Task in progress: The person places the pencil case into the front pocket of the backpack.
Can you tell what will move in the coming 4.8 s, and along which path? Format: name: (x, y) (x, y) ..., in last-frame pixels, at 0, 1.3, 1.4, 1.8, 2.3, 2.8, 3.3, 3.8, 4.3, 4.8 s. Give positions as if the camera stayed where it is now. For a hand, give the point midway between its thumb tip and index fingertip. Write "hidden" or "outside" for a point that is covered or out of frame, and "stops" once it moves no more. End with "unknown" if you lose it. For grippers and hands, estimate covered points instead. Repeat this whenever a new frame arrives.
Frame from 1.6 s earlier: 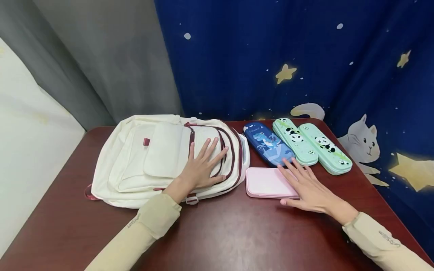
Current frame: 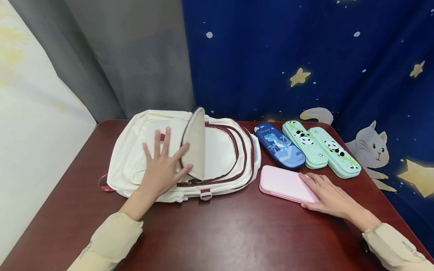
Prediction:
pink pencil case: (289, 185) (258, 159) (256, 159) (249, 158) (232, 159) (221, 162) (218, 163) (218, 162) (219, 161) (216, 163)
left hand: (185, 156) (161, 159) (162, 159) unknown
right hand: (298, 190) (266, 164) (263, 163) (255, 162) (238, 161) (225, 164) (219, 165) (216, 165) (234, 164) (230, 164)

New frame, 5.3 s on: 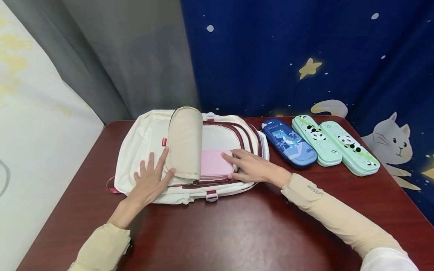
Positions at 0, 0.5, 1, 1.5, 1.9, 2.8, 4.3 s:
right hand: (222, 166) (209, 167) (205, 167) (213, 165) (250, 147) (283, 150) (283, 143)

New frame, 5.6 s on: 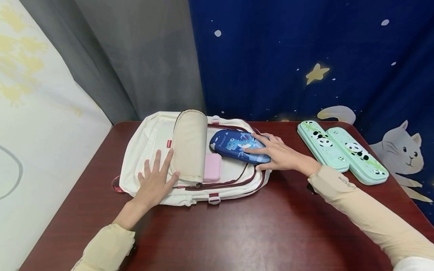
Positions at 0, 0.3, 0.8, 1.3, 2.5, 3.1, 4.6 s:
blue dinosaur pencil case: (240, 146) (237, 145) (227, 142) (232, 142) (218, 141) (213, 141) (213, 140)
right hand: (246, 160) (244, 158) (236, 154) (247, 145) (224, 146) (212, 145) (214, 143)

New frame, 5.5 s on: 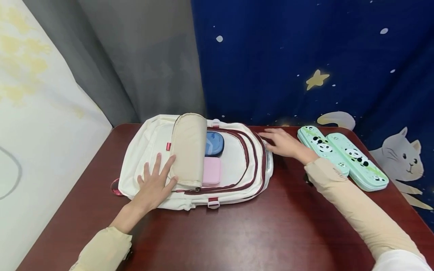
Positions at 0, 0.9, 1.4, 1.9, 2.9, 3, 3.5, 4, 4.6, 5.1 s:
mint green panda pencil case: (323, 149) (323, 149) (321, 152) (314, 152) (303, 144) (300, 143) (265, 142) (244, 155) (233, 161) (224, 164)
right hand: (259, 139) (314, 151) (312, 152) (307, 153) (297, 145) (295, 144) (266, 150) (248, 165) (239, 170) (233, 172)

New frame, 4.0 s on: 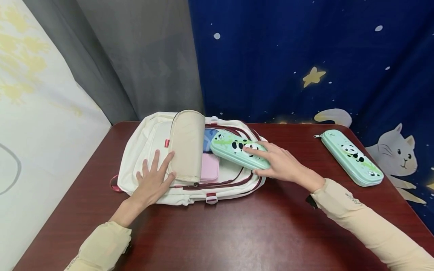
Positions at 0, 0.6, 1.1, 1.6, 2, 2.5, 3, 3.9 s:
mint green panda pencil case: (241, 151) (230, 156) (222, 160) (216, 161) (216, 160) (225, 160) (227, 160) (221, 157)
right hand: (245, 162) (236, 166) (230, 168) (223, 168) (221, 167) (246, 160) (249, 161) (241, 157)

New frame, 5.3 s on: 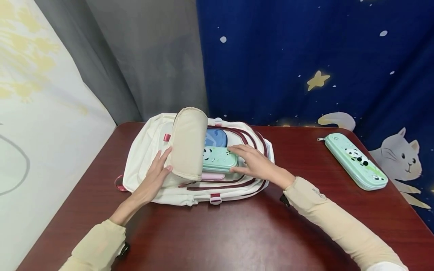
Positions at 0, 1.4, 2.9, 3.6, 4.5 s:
right hand: (225, 160) (229, 155) (221, 156) (213, 156) (214, 162)

